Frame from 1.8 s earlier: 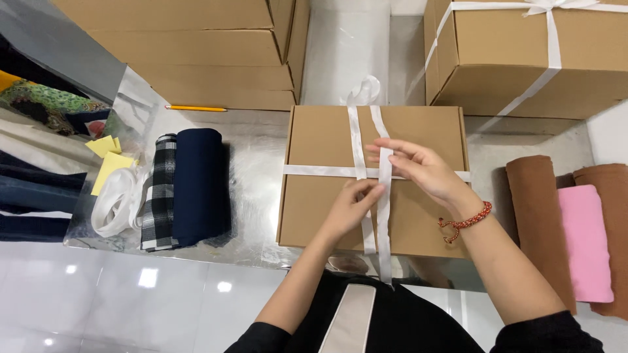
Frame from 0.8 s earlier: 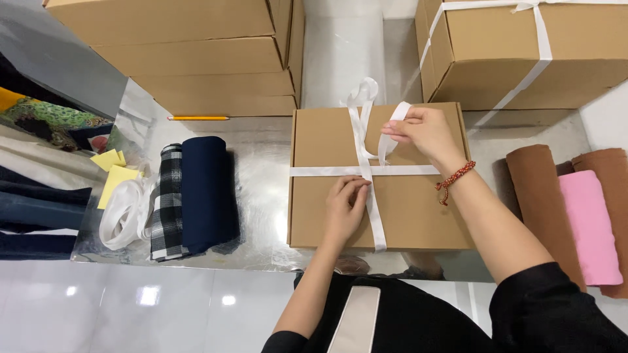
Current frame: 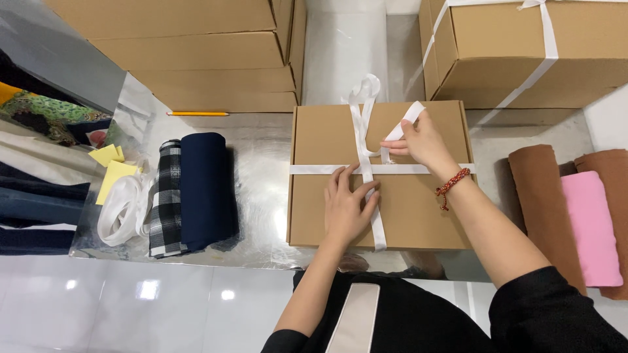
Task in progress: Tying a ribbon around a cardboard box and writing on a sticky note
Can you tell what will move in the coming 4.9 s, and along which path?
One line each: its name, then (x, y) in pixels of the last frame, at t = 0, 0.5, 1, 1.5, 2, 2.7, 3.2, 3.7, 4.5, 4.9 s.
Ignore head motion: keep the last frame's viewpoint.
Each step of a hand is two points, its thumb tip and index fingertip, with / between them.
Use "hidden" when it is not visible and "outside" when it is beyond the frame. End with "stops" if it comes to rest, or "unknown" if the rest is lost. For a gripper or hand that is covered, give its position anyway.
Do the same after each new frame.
white ribbon: (367, 169) (367, 168) (368, 169) (371, 169) (373, 170) (375, 170) (384, 174) (368, 172) (365, 172) (358, 189)
left hand: (375, 194)/(375, 185) (375, 193)/(374, 181) (376, 198)/(378, 191) (367, 182)/(372, 177) (373, 195)/(361, 165) (373, 190)/(362, 188) (386, 206)/(388, 214) (372, 176)/(374, 181) (367, 170)/(367, 158) (340, 156)/(346, 149)
right hand: (406, 122)/(411, 114) (386, 140)/(390, 141) (401, 173)/(408, 145) (384, 194)/(388, 194) (400, 254)/(399, 267) (414, 192)/(403, 186) (382, 162)/(384, 147) (388, 204)/(375, 208) (389, 216)/(364, 215) (385, 218)/(362, 219)

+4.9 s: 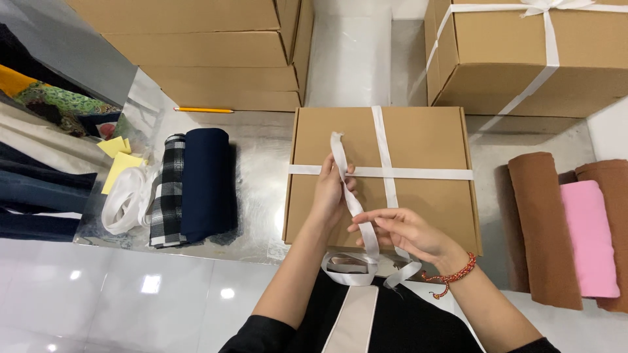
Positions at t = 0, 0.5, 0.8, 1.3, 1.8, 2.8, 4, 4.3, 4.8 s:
white ribbon: (353, 191) (359, 173) (379, 179) (372, 183) (374, 177) stops
left hand: (338, 159)/(344, 152) (358, 181)/(358, 171) (374, 203)/(371, 187) (356, 187)/(354, 178) (358, 194)/(372, 191) (372, 155)/(365, 154) (370, 144)/(369, 145) (364, 137)/(363, 148) (364, 138)/(361, 139)
right hand: (377, 220)/(355, 221) (372, 212)/(360, 198) (381, 194)/(369, 191) (375, 195)/(364, 201) (372, 197)/(367, 203) (381, 181)/(382, 164) (368, 62)/(363, 69) (382, 86)/(381, 51) (375, 109)/(372, 105)

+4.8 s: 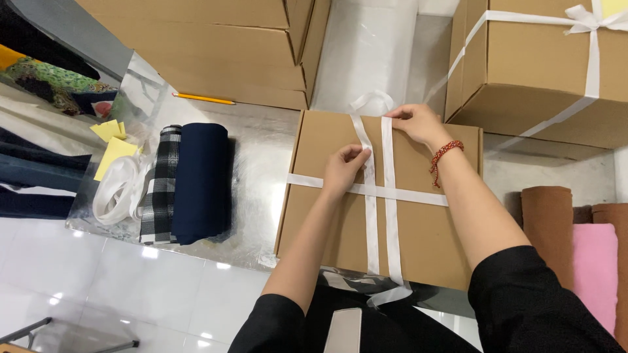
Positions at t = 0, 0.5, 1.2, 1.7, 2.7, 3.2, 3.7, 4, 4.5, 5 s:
left hand: (369, 152)/(367, 152) (374, 157)/(369, 155) (374, 163)/(370, 160) (374, 161)/(370, 157) (370, 162)/(367, 160) (374, 162)/(370, 159) (372, 165)/(360, 145) (392, 218)/(370, 210) (393, 218)/(384, 215) (394, 203)/(387, 212)
right hand: (385, 120)/(383, 115) (394, 115)/(392, 114) (406, 109)/(403, 112) (410, 185)/(410, 175) (385, 267)/(392, 269) (392, 192)/(394, 184) (372, 176)/(375, 173) (377, 173)/(379, 170) (376, 169)/(377, 165) (377, 162)/(377, 162)

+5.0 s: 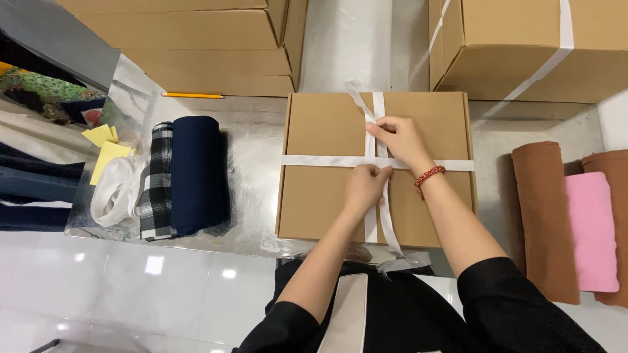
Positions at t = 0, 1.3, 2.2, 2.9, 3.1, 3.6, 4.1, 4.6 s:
white ribbon: (373, 161) (374, 168) (378, 179) (375, 180) (375, 181) (377, 181) (375, 182) (372, 191)
flat cardboard box: (377, 167) (373, 176) (373, 178) (373, 178) (373, 178) (373, 178) (373, 178) (372, 192)
left hand: (390, 168)/(385, 180) (357, 169)/(348, 173) (345, 183)/(373, 174) (351, 185)/(372, 182) (351, 186)/(372, 182) (351, 187)/(372, 182) (360, 185)/(375, 177) (339, 196)/(332, 201)
right hand: (370, 130)/(370, 130) (391, 141)/(390, 150) (493, 207)/(497, 187) (418, 193)/(424, 194) (412, 202)/(417, 193) (391, 192)/(399, 188) (407, 202)/(401, 207) (423, 205)/(418, 216)

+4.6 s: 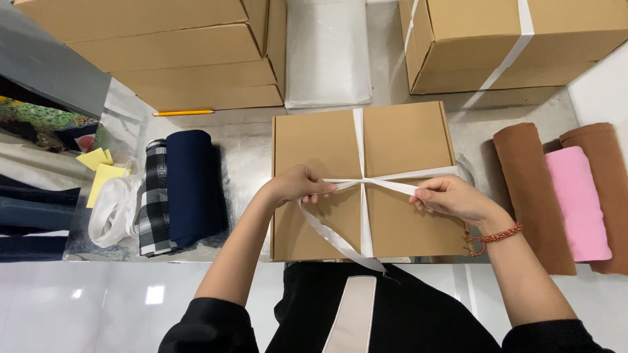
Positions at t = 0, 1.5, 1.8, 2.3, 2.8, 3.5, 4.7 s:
white ribbon: (364, 181) (367, 186) (367, 188) (364, 189) (363, 188) (364, 187) (373, 197)
left hand: (333, 189)/(327, 195) (368, 186)/(374, 187) (364, 193)/(370, 187) (365, 194)/(373, 187) (372, 191)/(380, 185) (366, 193)/(368, 185) (374, 200)/(379, 194)
right hand: (415, 190)/(411, 201) (371, 189)/(366, 190) (370, 192)/(361, 191) (368, 194)/(354, 190) (369, 197)/(354, 188) (372, 196)/(377, 184) (381, 190)/(386, 172)

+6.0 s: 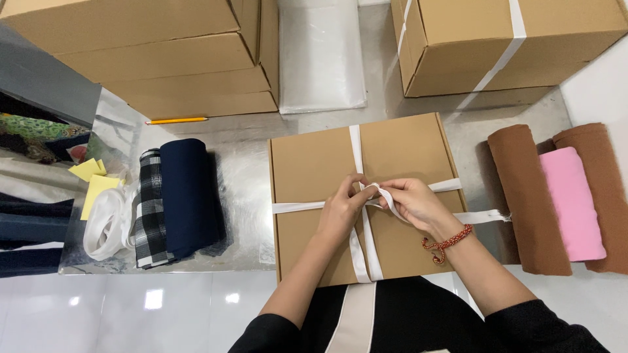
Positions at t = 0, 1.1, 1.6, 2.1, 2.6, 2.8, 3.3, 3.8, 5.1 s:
left hand: (366, 197)/(375, 193) (321, 220)/(324, 219) (342, 199)/(337, 210) (356, 192)/(359, 196) (348, 210)/(354, 198) (342, 210)/(344, 199) (369, 243)/(369, 240) (359, 221)/(364, 212) (314, 193)/(316, 188)
right hand: (380, 191)/(374, 186) (408, 173)/(405, 168) (392, 211)/(396, 196) (398, 192)/(395, 188) (392, 191)/(388, 186) (392, 193)/(387, 186) (394, 190)/(390, 183) (391, 199)/(388, 195) (398, 184)/(396, 177)

